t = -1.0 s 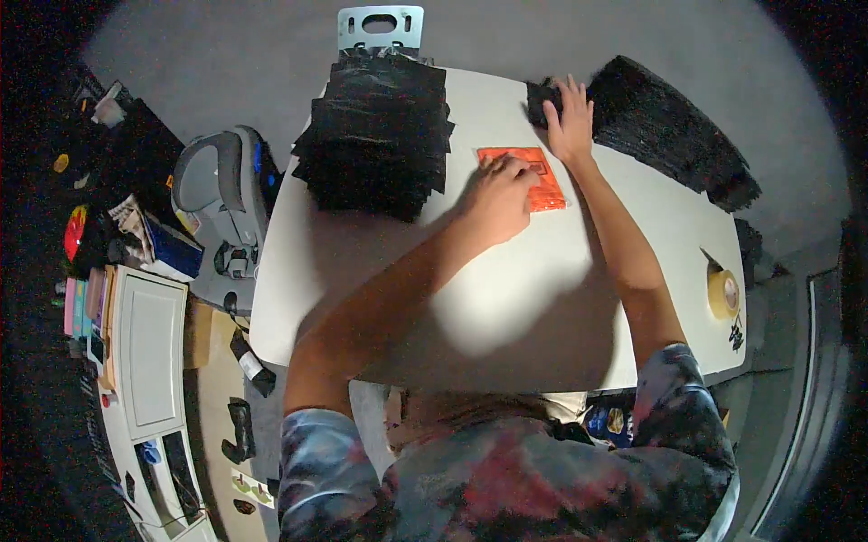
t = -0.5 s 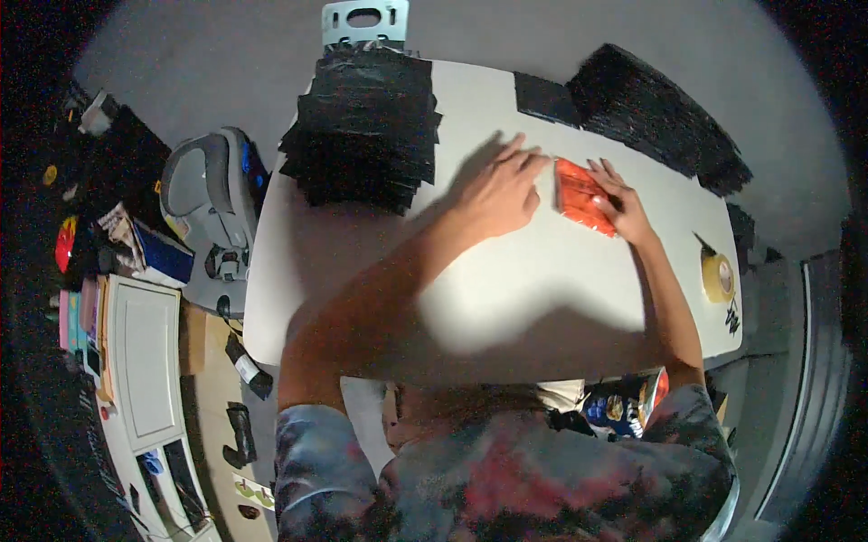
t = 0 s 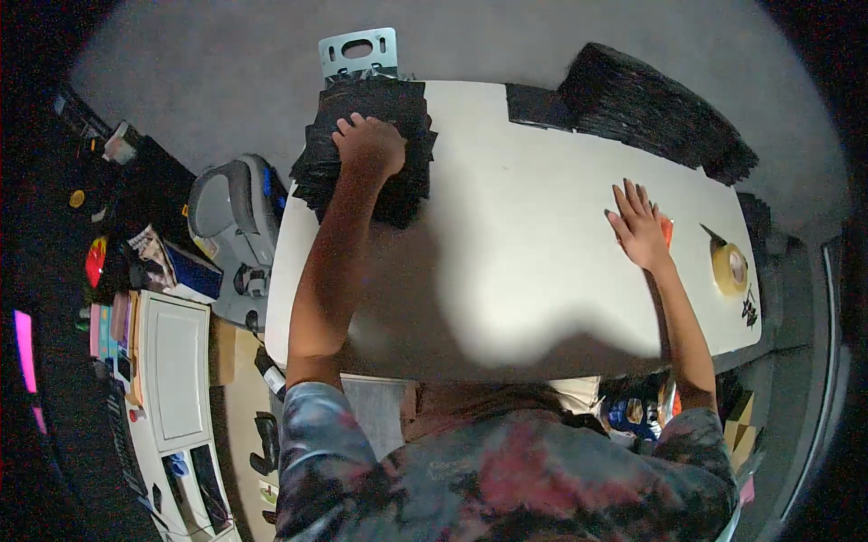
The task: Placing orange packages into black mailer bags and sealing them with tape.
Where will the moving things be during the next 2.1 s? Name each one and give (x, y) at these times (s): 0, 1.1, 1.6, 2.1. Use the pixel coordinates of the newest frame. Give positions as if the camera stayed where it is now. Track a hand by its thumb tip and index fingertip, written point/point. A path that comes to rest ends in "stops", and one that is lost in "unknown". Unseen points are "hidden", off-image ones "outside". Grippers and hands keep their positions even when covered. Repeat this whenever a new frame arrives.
black mailer bag: (373, 119) (555, 248) (544, 247) (542, 247)
left hand: (390, 139)/(368, 129) (547, 255)/(535, 209) (546, 274)/(539, 207) (525, 299)/(514, 203)
right hand: (610, 215)/(618, 188) (600, 228)/(600, 187) (550, 262)/(556, 207) (551, 275)/(554, 214)

